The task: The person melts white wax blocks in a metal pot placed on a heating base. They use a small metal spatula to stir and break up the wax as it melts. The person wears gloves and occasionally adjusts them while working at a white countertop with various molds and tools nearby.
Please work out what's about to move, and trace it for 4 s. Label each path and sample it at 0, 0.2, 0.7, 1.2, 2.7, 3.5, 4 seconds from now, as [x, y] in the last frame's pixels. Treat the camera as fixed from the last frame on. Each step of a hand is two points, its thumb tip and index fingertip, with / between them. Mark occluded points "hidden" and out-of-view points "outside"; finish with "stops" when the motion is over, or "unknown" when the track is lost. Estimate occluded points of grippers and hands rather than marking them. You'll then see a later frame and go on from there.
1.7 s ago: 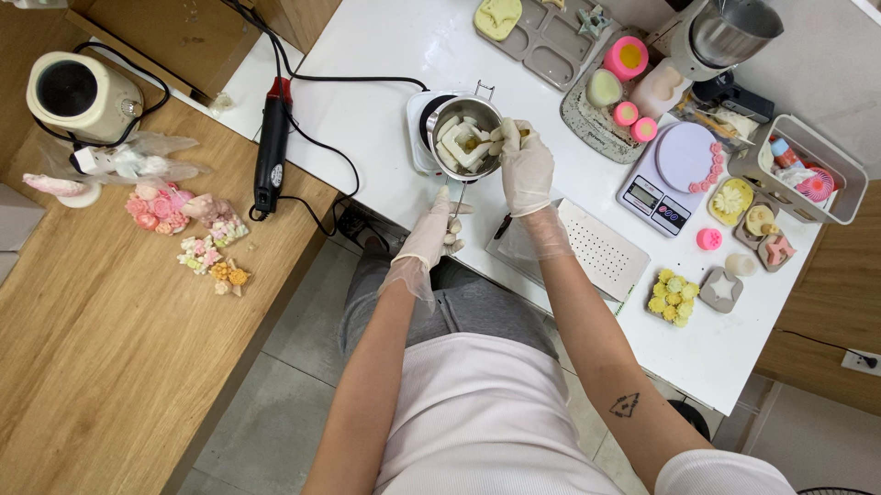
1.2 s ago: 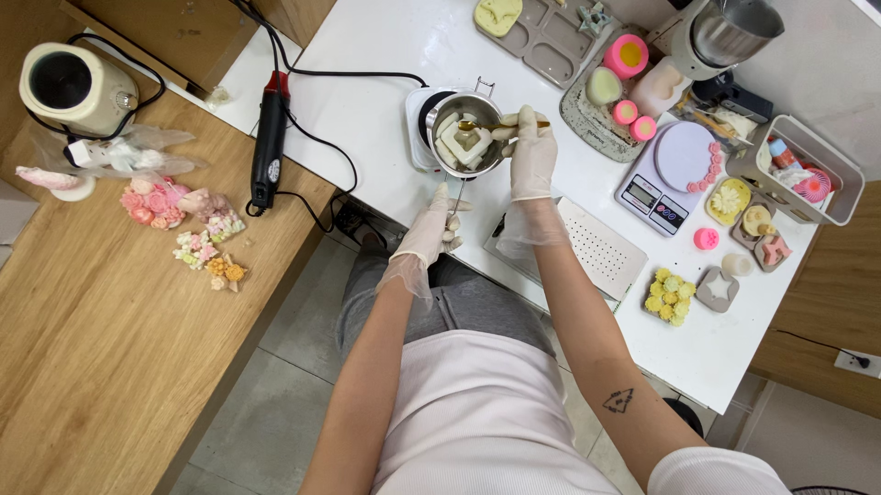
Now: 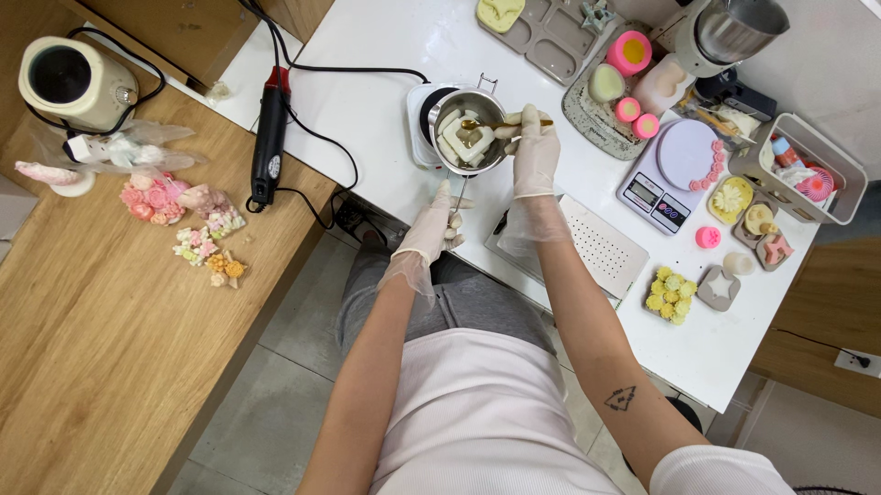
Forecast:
small gold metal spoon: [504, 124] [497, 116] [508, 126] [510, 130] [503, 116] [511, 139] [500, 142]
right hand: [532, 106]/[514, 120] [519, 98]/[503, 113] [519, 107]/[507, 124] [536, 111]/[517, 125] [518, 99]/[505, 111] [535, 115]/[521, 129] [509, 119]/[500, 134]

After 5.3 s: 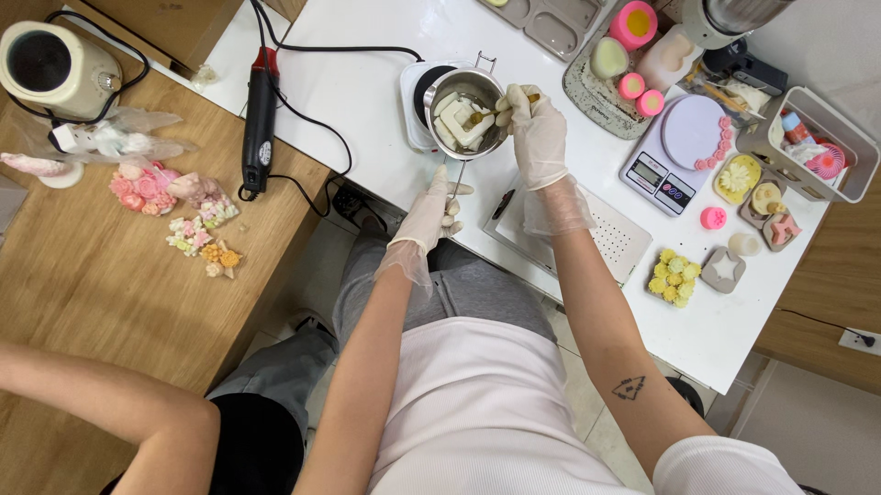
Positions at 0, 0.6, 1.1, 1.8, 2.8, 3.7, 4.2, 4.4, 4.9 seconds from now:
right hand: [512, 90]/[502, 104] [541, 80]/[523, 102] [523, 92]/[511, 108] [512, 73]/[504, 91] [518, 87]/[508, 108] [512, 74]/[506, 93] [524, 72]/[510, 97] [539, 68]/[522, 95] [529, 76]/[518, 99]

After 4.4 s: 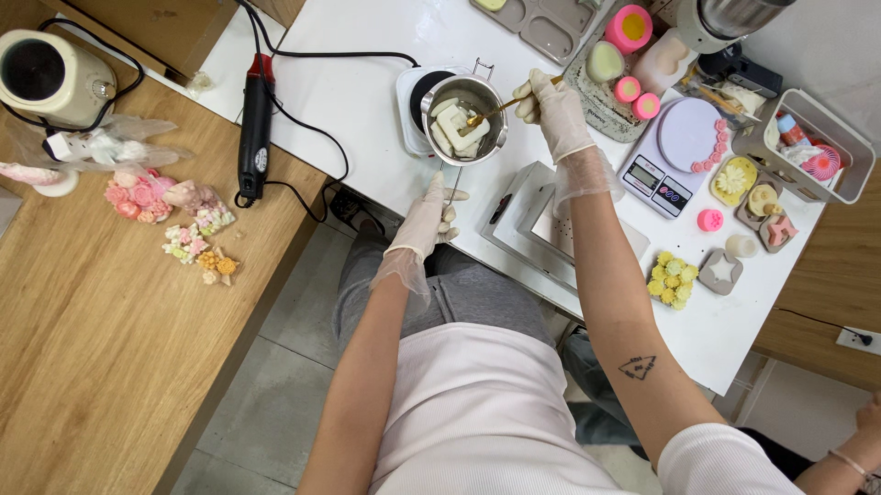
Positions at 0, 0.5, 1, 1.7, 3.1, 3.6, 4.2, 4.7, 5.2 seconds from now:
right hand: [536, 71]/[519, 98] [526, 80]/[515, 103] [525, 75]/[515, 98] [510, 81]/[503, 105] [530, 74]/[522, 101] [513, 74]/[506, 101] [530, 74]/[519, 101] [536, 67]/[525, 92] [530, 72]/[522, 99]

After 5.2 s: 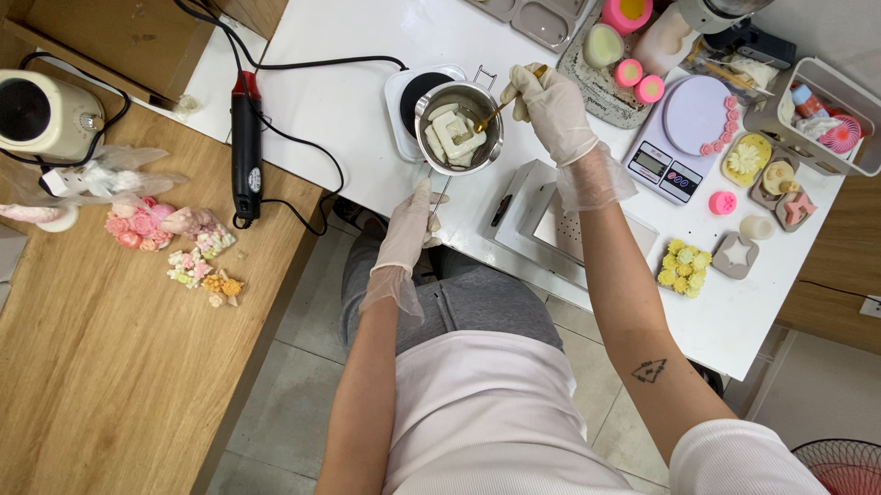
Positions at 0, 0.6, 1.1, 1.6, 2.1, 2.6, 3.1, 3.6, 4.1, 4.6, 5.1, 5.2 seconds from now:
small gold metal spoon: [505, 102] [502, 94] [490, 114] [498, 105] [502, 104] [498, 104] [496, 109] [490, 116] [511, 109] [493, 112] stops
right hand: [515, 71]/[510, 99] [513, 63]/[504, 89] [498, 80]/[491, 102] [523, 72]/[511, 102] [503, 85]/[500, 108] [498, 85]/[496, 108] [495, 86]/[493, 110] [497, 88]/[490, 110] [524, 75]/[515, 104] [485, 94]/[495, 122] [492, 85]/[485, 105] [498, 85]/[490, 107]

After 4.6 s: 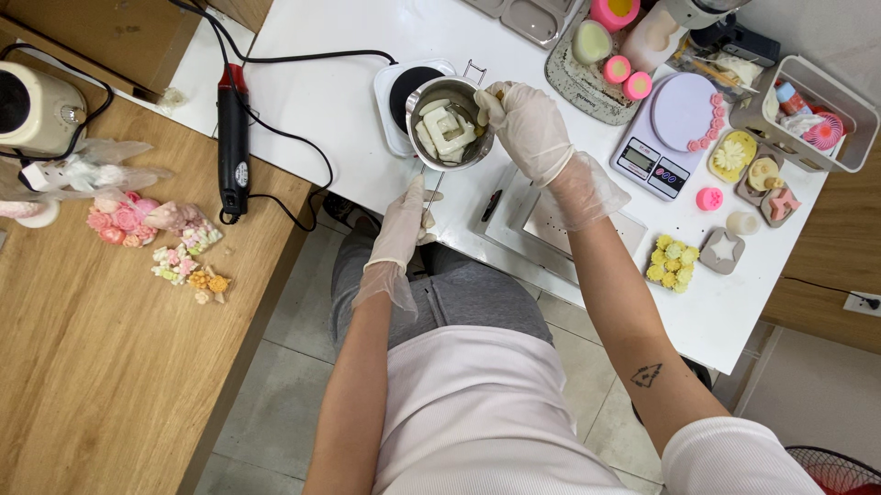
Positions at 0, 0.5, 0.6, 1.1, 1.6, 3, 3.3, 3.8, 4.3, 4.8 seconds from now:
small steel melting pot with wire handle: [449, 124] [449, 124] [449, 122] [449, 124] [448, 121] [440, 104] stops
white wax blocks: [445, 131] [444, 131] [443, 130] [443, 131] [442, 128] [436, 110] stops
left hand: [417, 176]/[441, 200] [416, 176]/[440, 200] [417, 177]/[441, 199] [417, 177]/[442, 200] [417, 175]/[443, 198] [688, 430]/[600, 264] outside/[681, 389] [419, 138]/[370, 129] [352, 209]/[335, 201] [352, 212]/[341, 203]
right hand: [476, 91]/[486, 119] [483, 83]/[477, 103] [490, 83]/[482, 105] [505, 78]/[502, 107] [483, 95]/[485, 119] [496, 100]/[491, 91] [490, 106]/[491, 93] [490, 91]/[493, 81] outside outside

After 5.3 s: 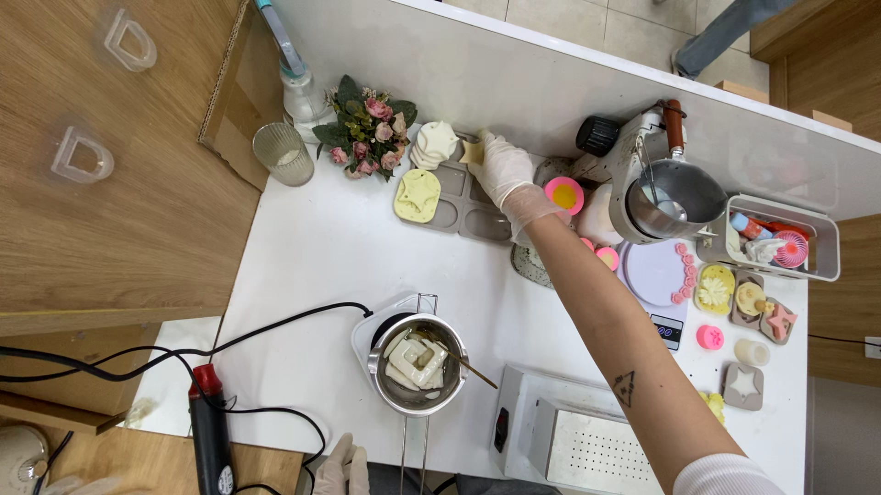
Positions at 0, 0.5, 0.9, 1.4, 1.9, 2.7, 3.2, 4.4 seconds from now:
small gold metal spoon: [465, 364] [465, 364] [465, 364] [465, 364] [465, 364] [439, 359] [452, 334] [437, 346]
left hand: [357, 457]/[344, 441] [367, 450]/[351, 434] [370, 451]/[352, 436] outside outside [389, 470]/[346, 448] [396, 427]/[430, 420] [400, 418]/[437, 415]
right hand: [472, 166]/[482, 135] [471, 162]/[480, 129] [486, 146]/[497, 127] [496, 461]/[510, 387] [469, 438]/[478, 378] [429, 390]/[426, 374] [465, 336]/[459, 336] [442, 361]/[439, 355]

